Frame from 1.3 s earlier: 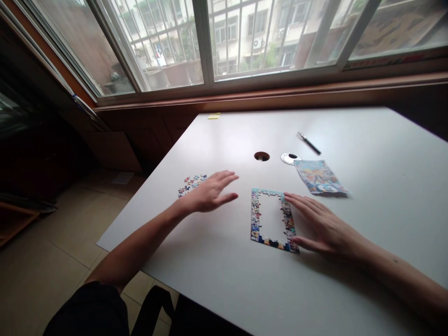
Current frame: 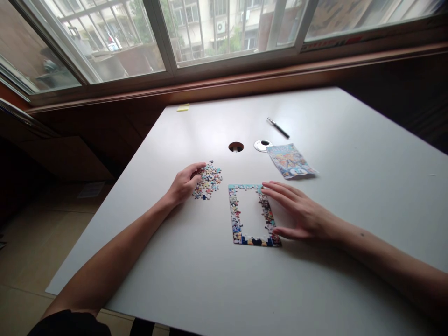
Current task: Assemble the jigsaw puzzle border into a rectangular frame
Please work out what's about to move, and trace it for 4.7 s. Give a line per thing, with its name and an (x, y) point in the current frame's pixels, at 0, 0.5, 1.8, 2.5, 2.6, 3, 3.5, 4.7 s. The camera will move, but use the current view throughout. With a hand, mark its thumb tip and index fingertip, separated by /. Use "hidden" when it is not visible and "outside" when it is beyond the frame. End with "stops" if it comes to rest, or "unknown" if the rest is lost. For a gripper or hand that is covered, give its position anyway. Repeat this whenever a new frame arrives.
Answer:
pile of loose puzzle pieces: (207, 181) (211, 172) stops
small jigsaw piece: hidden hidden hidden hidden hidden hidden (212, 189) (224, 191)
left hand: (201, 176)/(207, 165) (194, 171)/(197, 163) (192, 167)/(193, 167) (202, 178)/(205, 178) (204, 180)/(209, 180) (210, 190)/(210, 191) (210, 191)/(213, 192) (224, 196)/(226, 187)

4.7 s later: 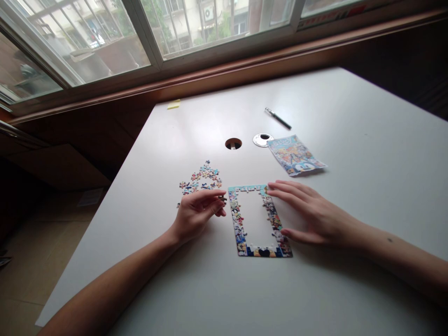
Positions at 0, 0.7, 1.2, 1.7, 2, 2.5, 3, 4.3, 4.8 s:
left hand: (223, 204)/(226, 193) (222, 205)/(224, 199) (220, 202)/(224, 202) (217, 200)/(221, 201) (211, 193)/(220, 191) (210, 191)/(217, 189) (210, 191)/(217, 190) (207, 189)/(210, 183) (209, 190)/(213, 187)

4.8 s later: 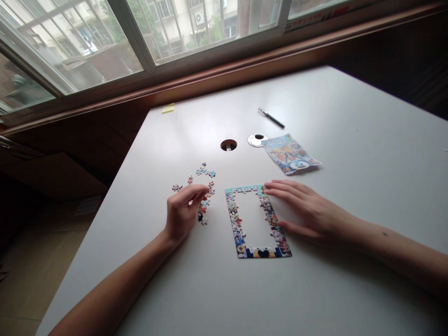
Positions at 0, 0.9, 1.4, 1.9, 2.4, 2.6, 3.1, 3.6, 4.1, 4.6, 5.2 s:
small jigsaw piece: hidden hidden hidden hidden hidden hidden hidden hidden hidden (188, 206) (198, 199)
left hand: (205, 193)/(210, 190) (211, 196)/(203, 198) (199, 186)/(199, 185) (198, 186)/(201, 185) (200, 187)/(202, 188) (200, 188)/(201, 190) (199, 201)/(198, 189) (189, 208)/(194, 205) (189, 206)/(187, 207) (187, 208)/(184, 210) (197, 201)/(195, 203)

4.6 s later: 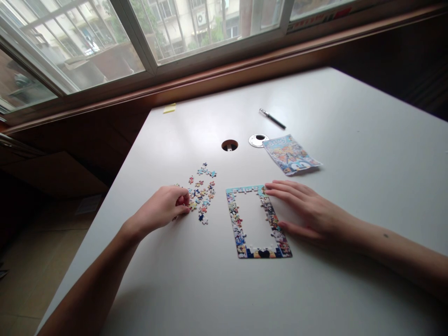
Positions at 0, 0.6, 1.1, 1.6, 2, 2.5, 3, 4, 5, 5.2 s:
small jigsaw piece: (189, 205) (199, 199) (213, 200) (223, 209) (225, 212) (212, 209) hidden hidden hidden hidden
left hand: (188, 208)/(184, 210) (198, 201)/(195, 202) (213, 201)/(214, 198) (219, 212)/(224, 209) (222, 213)/(224, 207) (209, 209)/(213, 213) (191, 197)/(206, 198) (198, 216)/(202, 219) (197, 215)/(199, 223) (195, 217)/(196, 225)

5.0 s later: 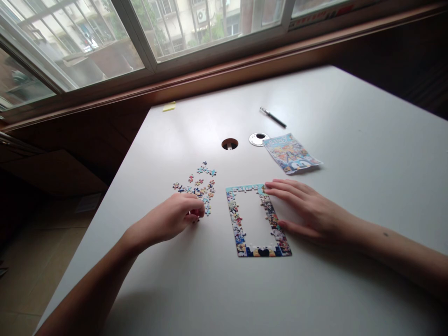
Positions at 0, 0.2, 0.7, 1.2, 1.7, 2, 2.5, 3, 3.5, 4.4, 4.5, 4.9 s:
left hand: (197, 214)/(199, 221) (195, 216)/(196, 224) (195, 193)/(206, 183) (194, 190)/(199, 193) (193, 189)/(196, 190) (191, 188)/(197, 183) (202, 193)/(206, 184) (204, 198)/(211, 188) (186, 177)/(189, 176) (192, 183)/(198, 184) stops

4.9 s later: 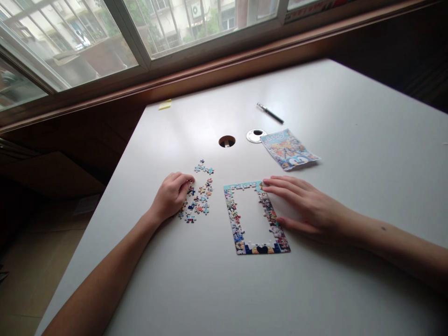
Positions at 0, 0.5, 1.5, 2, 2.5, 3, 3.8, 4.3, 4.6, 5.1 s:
small jigsaw piece: hidden hidden hidden hidden hidden hidden (182, 190) (207, 203) (208, 204) (237, 198)
left hand: (189, 182)/(195, 183) (188, 182)/(193, 181) (184, 178)/(189, 181) (191, 185)/(191, 184) (184, 174)/(188, 173) (192, 182)/(199, 167) (182, 193)/(186, 192) (206, 203)/(209, 202) (210, 205)/(212, 203) (235, 206)/(241, 198)
right hand: (279, 217)/(262, 190) (279, 216)/(262, 190) (278, 215)/(263, 191) (279, 216)/(263, 191) (279, 216)/(263, 190) (278, 216)/(262, 190) (278, 214)/(262, 189) (277, 216)/(262, 189) (279, 215)/(262, 190) (263, 204)/(255, 189)

